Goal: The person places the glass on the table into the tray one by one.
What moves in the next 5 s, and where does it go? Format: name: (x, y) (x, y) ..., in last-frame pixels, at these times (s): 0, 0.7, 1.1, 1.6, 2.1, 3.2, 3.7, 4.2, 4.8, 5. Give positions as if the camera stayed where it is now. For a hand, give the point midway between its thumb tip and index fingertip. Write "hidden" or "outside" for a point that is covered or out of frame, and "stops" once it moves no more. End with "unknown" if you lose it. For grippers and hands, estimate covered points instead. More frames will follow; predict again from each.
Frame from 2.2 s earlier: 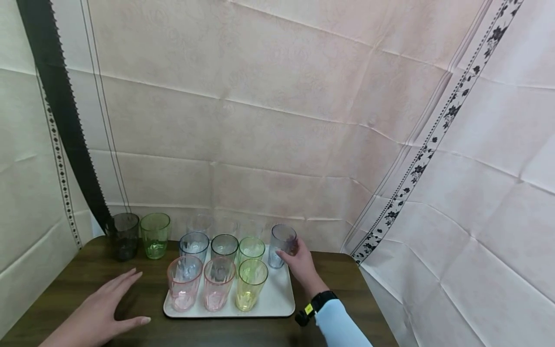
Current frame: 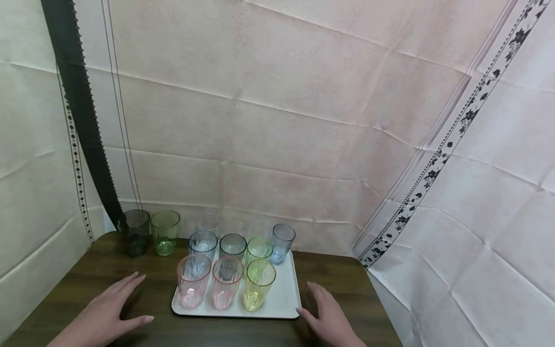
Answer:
dark gray translucent glass: (135, 232) (135, 232) (135, 232) (134, 231) (126, 239) (157, 283) (227, 305) (241, 315) (265, 316) (277, 315)
left hand: (147, 296) (141, 287) (119, 241) (126, 223) (119, 230) (156, 267) (223, 290) (237, 303) (202, 304) (180, 303)
right hand: (300, 294) (298, 308) unknown

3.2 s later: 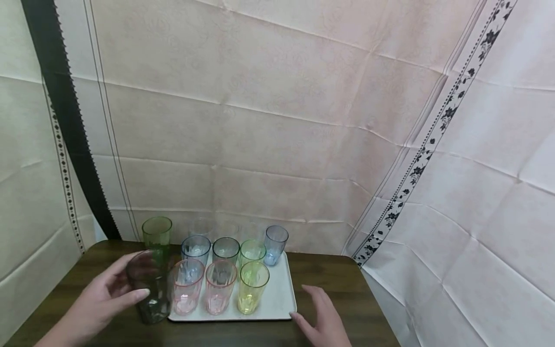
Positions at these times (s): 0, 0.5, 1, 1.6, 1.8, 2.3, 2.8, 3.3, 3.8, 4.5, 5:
dark gray translucent glass: (149, 286) (219, 305) (233, 314) (258, 314) (269, 313) (280, 308) (286, 272) (280, 263) stops
left hand: (148, 271) (216, 291) (230, 303) (196, 306) (173, 307) (153, 308) (150, 310) (148, 310) (147, 312) (146, 312) (142, 313)
right hand: (292, 298) (242, 299) (234, 308) (259, 308) (271, 308) (283, 302) (288, 266) (282, 259) (278, 261) (279, 260) (294, 289)

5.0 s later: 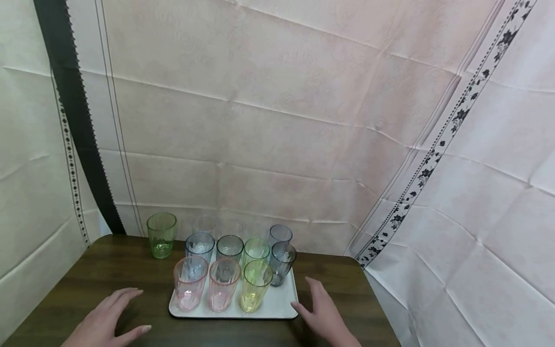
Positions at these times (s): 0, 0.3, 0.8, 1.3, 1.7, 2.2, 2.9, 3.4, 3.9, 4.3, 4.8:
green translucent glass: (161, 235) (161, 235) (161, 235) (162, 234) (160, 236) (140, 248) (138, 287) (195, 299) (238, 314) (242, 317) (259, 318)
left hand: (146, 308) (148, 307) (140, 252) (158, 224) (155, 226) (136, 235) (139, 269) (193, 282) (237, 301) (240, 305) (218, 308)
right hand: (297, 288) (302, 303) (300, 307) (302, 308) (303, 307) (305, 306) (306, 304) (281, 299) (243, 309) (243, 312) (260, 315)

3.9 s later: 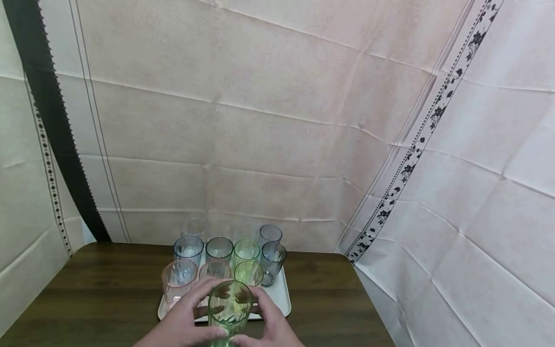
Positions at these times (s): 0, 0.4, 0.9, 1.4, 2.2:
green translucent glass: (228, 314) (232, 318) (249, 318) (276, 313) (276, 287)
left hand: (227, 302) (230, 306) (208, 310) (154, 311) (139, 320)
right hand: (233, 310) (234, 312) (251, 315) (279, 307) (279, 283)

